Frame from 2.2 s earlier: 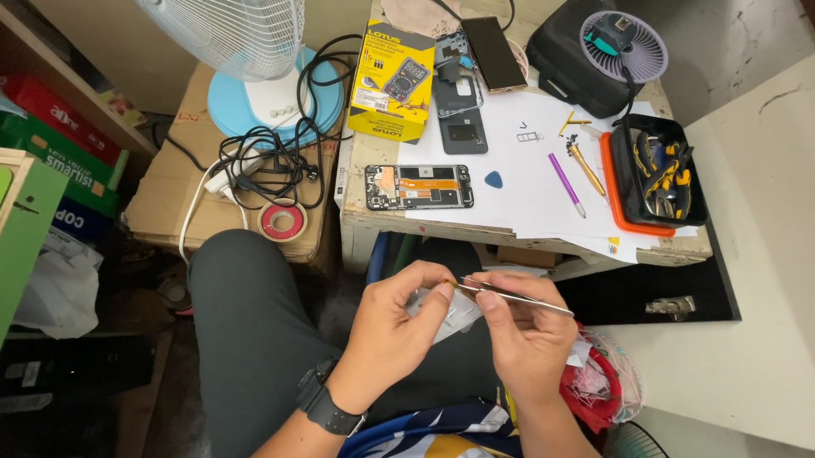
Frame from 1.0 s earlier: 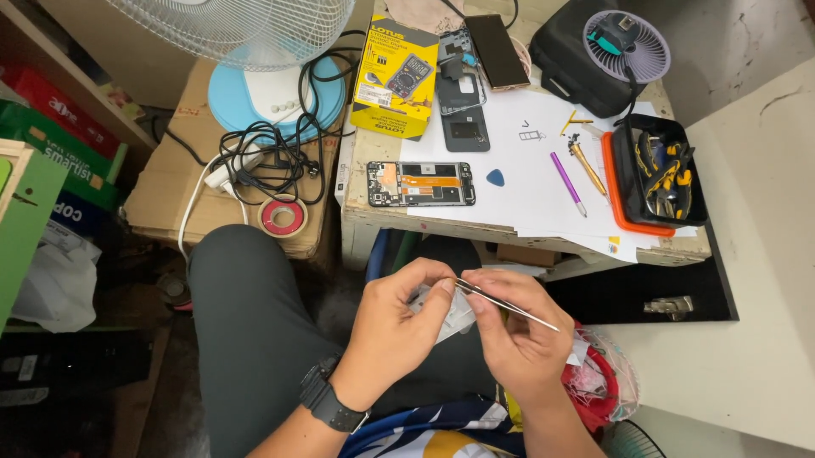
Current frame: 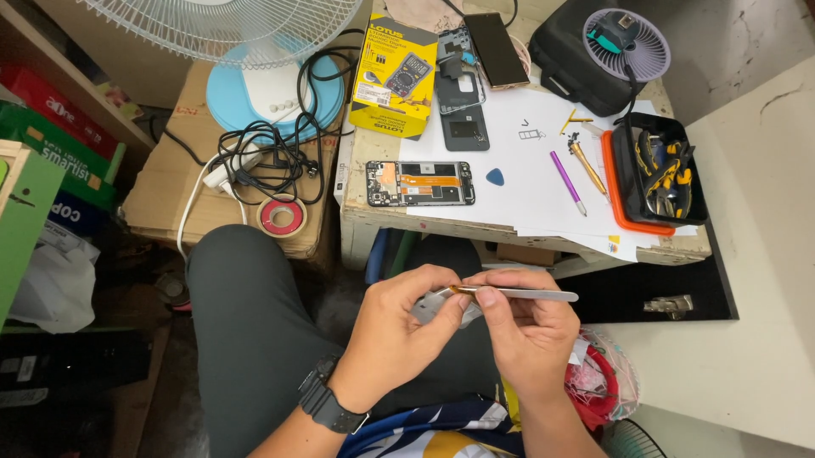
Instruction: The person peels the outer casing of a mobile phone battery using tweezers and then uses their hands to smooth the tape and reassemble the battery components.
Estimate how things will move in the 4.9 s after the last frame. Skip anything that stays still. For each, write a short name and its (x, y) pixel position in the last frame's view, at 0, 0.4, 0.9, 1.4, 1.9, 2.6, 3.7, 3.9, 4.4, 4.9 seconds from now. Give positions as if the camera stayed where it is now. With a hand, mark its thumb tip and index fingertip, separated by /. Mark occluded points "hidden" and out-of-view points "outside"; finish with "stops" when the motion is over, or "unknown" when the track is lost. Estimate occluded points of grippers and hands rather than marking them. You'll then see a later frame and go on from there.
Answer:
white phone battery with yellow tape: (443, 305) (444, 306) (438, 310) (438, 312) (437, 312) (431, 288) (443, 294) (445, 296) (437, 288) (432, 285)
metal tweezers: (520, 293) (521, 293) (520, 306) (524, 311) (522, 311) (537, 355) (544, 320) (541, 314) stops
left hand: (462, 298)/(466, 295) (464, 300)/(465, 296) (463, 309)/(454, 302) (464, 313)/(456, 308) (462, 315)/(454, 308) (439, 313)/(439, 313) (461, 320)/(455, 269) (468, 320)/(480, 271) (456, 323)/(463, 308) (449, 314)/(452, 284)
right hand: (482, 290)/(490, 282) (482, 285)/(488, 284) (480, 295)/(488, 295) (481, 302)/(491, 299) (479, 301)/(490, 301) (506, 347)/(516, 342) (513, 316)/(524, 310) (511, 312)/(520, 306) stops

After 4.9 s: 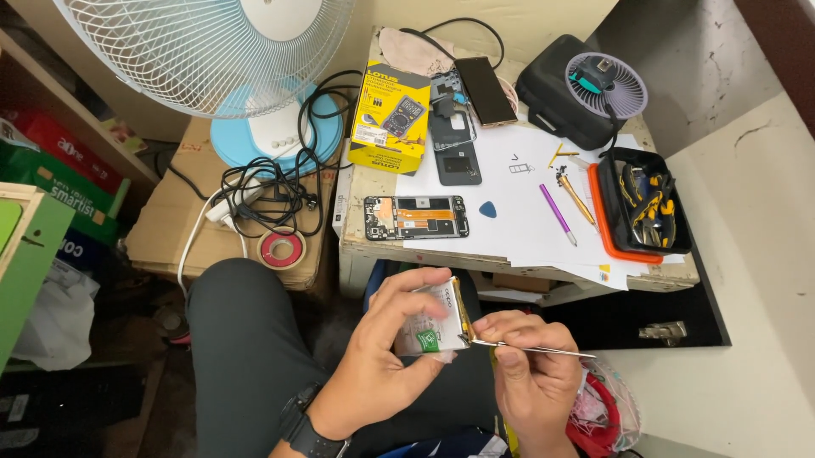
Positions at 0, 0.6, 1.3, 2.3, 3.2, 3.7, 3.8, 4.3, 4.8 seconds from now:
white phone battery with yellow tape: (429, 319) (437, 315) (436, 330) (434, 336) (436, 339) (422, 330) (419, 331) (427, 323) (429, 334)
metal tweezers: (534, 349) (543, 350) (531, 360) (524, 345) (529, 339) (560, 325) (558, 325) (505, 330) (483, 325)
left hand: (446, 348)/(448, 319) (450, 344)/(472, 354) (439, 357)/(466, 376) (428, 359)/(467, 387) (429, 357)/(470, 385) (429, 362)/(446, 374) (430, 369)/(436, 358) (412, 326)/(427, 306) (433, 328)/(444, 314)
right hand: (504, 346)/(512, 341) (511, 345)/(518, 341) (491, 363)/(491, 354) (484, 358)/(482, 348) (493, 349)/(489, 343) (537, 333)/(529, 320) (531, 333)/(524, 322) (473, 325)/(468, 315) (462, 315)/(459, 309)

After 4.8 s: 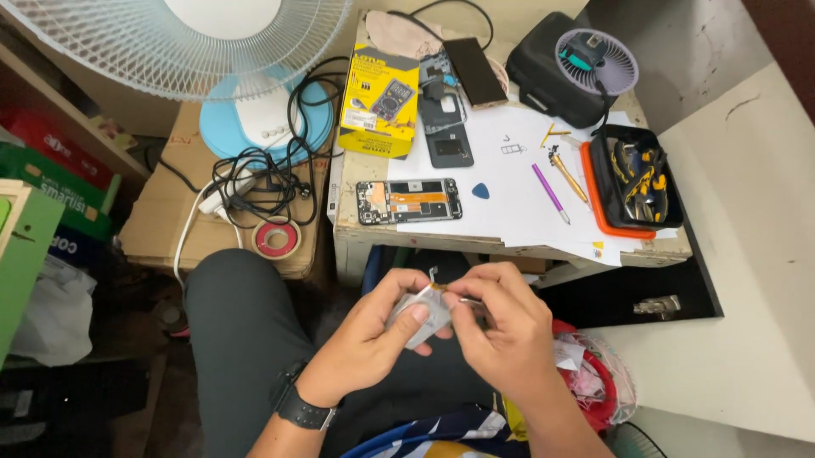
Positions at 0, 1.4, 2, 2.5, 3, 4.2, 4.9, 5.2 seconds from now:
white phone battery with yellow tape: (422, 314) (419, 322) (420, 323) (427, 302) (427, 301) (421, 298) stops
metal tweezers: (474, 303) (487, 315) (482, 307) (473, 309) (464, 307) (473, 294) (461, 295) (464, 288)
left hand: (425, 307)/(436, 295) (423, 306)/(431, 300) (421, 304)/(426, 282) (424, 301)/(443, 272) (426, 315)/(449, 270) (433, 323)/(429, 256) stops
right hand: (453, 295)/(450, 288) (459, 314)/(453, 316) (455, 328)/(451, 332) (439, 310)/(439, 321) (430, 315)/(435, 323) (435, 296)/(432, 298) (434, 298)/(424, 293) (435, 290)/(427, 291)

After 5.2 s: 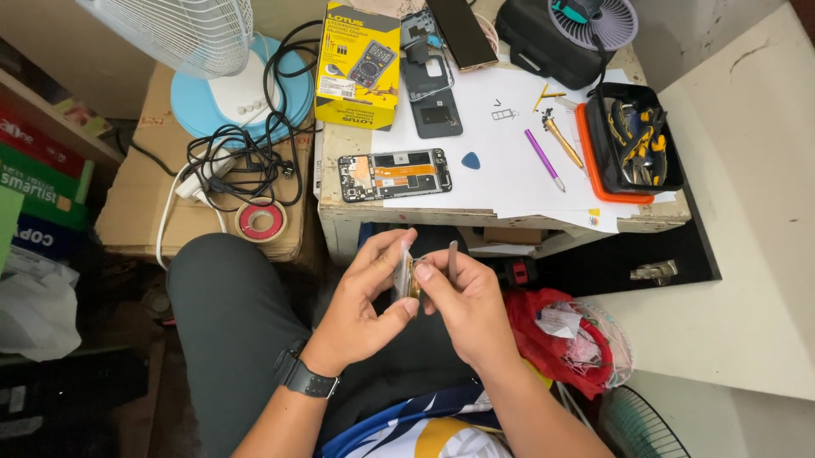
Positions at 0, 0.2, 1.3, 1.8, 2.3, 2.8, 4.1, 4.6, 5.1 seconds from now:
white phone battery with yellow tape: (406, 277) (410, 279) (407, 270) (404, 277) (395, 285) (394, 302) (424, 340) (436, 314) (408, 301)
metal tweezers: (453, 265) (453, 262) (457, 254) (453, 270) (448, 288) (485, 306) (507, 328) (542, 377) (481, 393)
left hand: (416, 302)/(410, 234) (418, 308)/(415, 239) (383, 270)/(414, 232) (400, 262)/(413, 261) (390, 263)/(401, 274) (385, 274)/(397, 292) (417, 303)/(434, 314) (435, 329)/(434, 313) (418, 321)/(414, 290)
right hand: (423, 268)/(415, 269) (421, 270)/(415, 274) (426, 249)/(423, 253) (422, 255)/(416, 274) (411, 272)/(415, 295) (450, 282)/(460, 270) (472, 311)/(465, 312) (493, 338)/(492, 332) (438, 349)/(440, 337)

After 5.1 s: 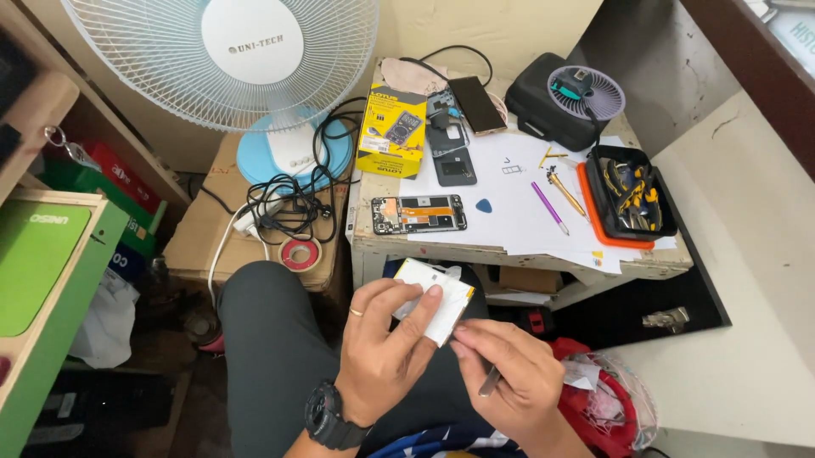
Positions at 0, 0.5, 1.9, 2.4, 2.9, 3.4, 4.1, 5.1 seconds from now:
white phone battery with yellow tape: (430, 299) (446, 306) (434, 323) (433, 315) (430, 317) (425, 321) (417, 317) (432, 325)
metal tweezers: (492, 379) (486, 363) (468, 362) (464, 351) (447, 356) (425, 369) (460, 374) (452, 354)
left hand: (438, 321)/(436, 288) (438, 317)/(438, 300) (449, 322)/(449, 320) (444, 319)/(443, 316) (426, 311)/(428, 325) (413, 301)/(405, 338) (410, 290)/(398, 330) (429, 307)/(415, 338)
right hand: (455, 341)/(457, 329) (452, 328)/(454, 320) (460, 315)/(451, 307) (453, 310)/(449, 304) (466, 332)/(435, 296) (446, 339)/(421, 303) (442, 337)/(436, 319) (451, 306)/(451, 301)

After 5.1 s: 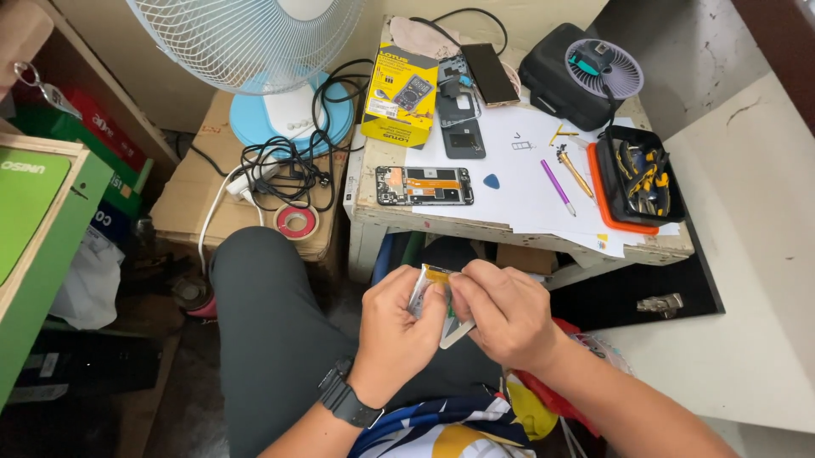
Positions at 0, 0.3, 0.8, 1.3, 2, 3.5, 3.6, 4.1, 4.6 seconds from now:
metal tweezers: (458, 333) (450, 334) (463, 328) (450, 306) (456, 294) (481, 262) (482, 264) (471, 267) (469, 264)
left hand: (435, 284)/(420, 315) (430, 283)/(420, 307) (423, 278)/(406, 308) (435, 283)/(433, 298) (438, 288)/(430, 304) (439, 287)/(412, 315) (436, 286)/(409, 313) (437, 286)/(442, 300) (438, 287)/(446, 299)

